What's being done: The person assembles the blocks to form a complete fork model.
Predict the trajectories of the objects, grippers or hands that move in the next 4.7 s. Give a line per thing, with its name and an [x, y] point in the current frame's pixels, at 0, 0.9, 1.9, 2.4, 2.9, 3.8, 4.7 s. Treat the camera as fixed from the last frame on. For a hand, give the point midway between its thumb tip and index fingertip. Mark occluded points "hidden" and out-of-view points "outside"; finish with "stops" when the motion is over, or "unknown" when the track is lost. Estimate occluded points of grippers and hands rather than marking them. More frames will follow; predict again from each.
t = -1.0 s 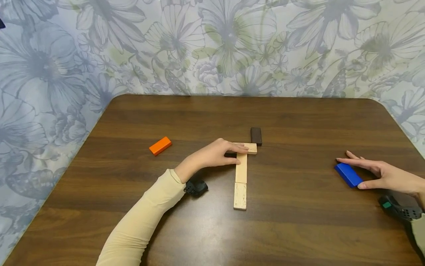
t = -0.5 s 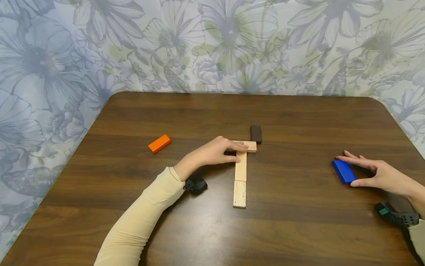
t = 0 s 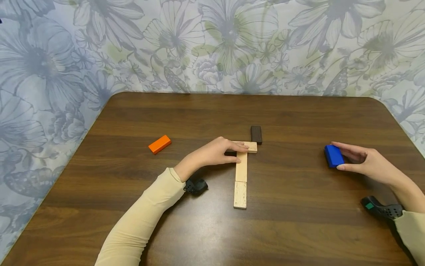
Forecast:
blue rectangular block: [334, 156] [262, 122] [241, 131] stops
right hand: [328, 153] [256, 121] [236, 129] [236, 130] [237, 131] [242, 153] [238, 159]

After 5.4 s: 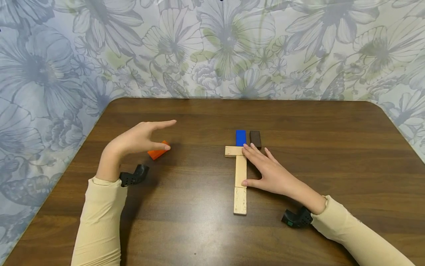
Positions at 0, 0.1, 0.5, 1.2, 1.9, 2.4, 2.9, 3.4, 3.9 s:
orange rectangular block: [159, 151] [159, 151] [159, 151] [159, 151] [159, 145] [196, 128] [222, 132] [225, 135] [225, 136]
left hand: [169, 135] [162, 136] [156, 148] [156, 150] [157, 143] [192, 127] [219, 130] stops

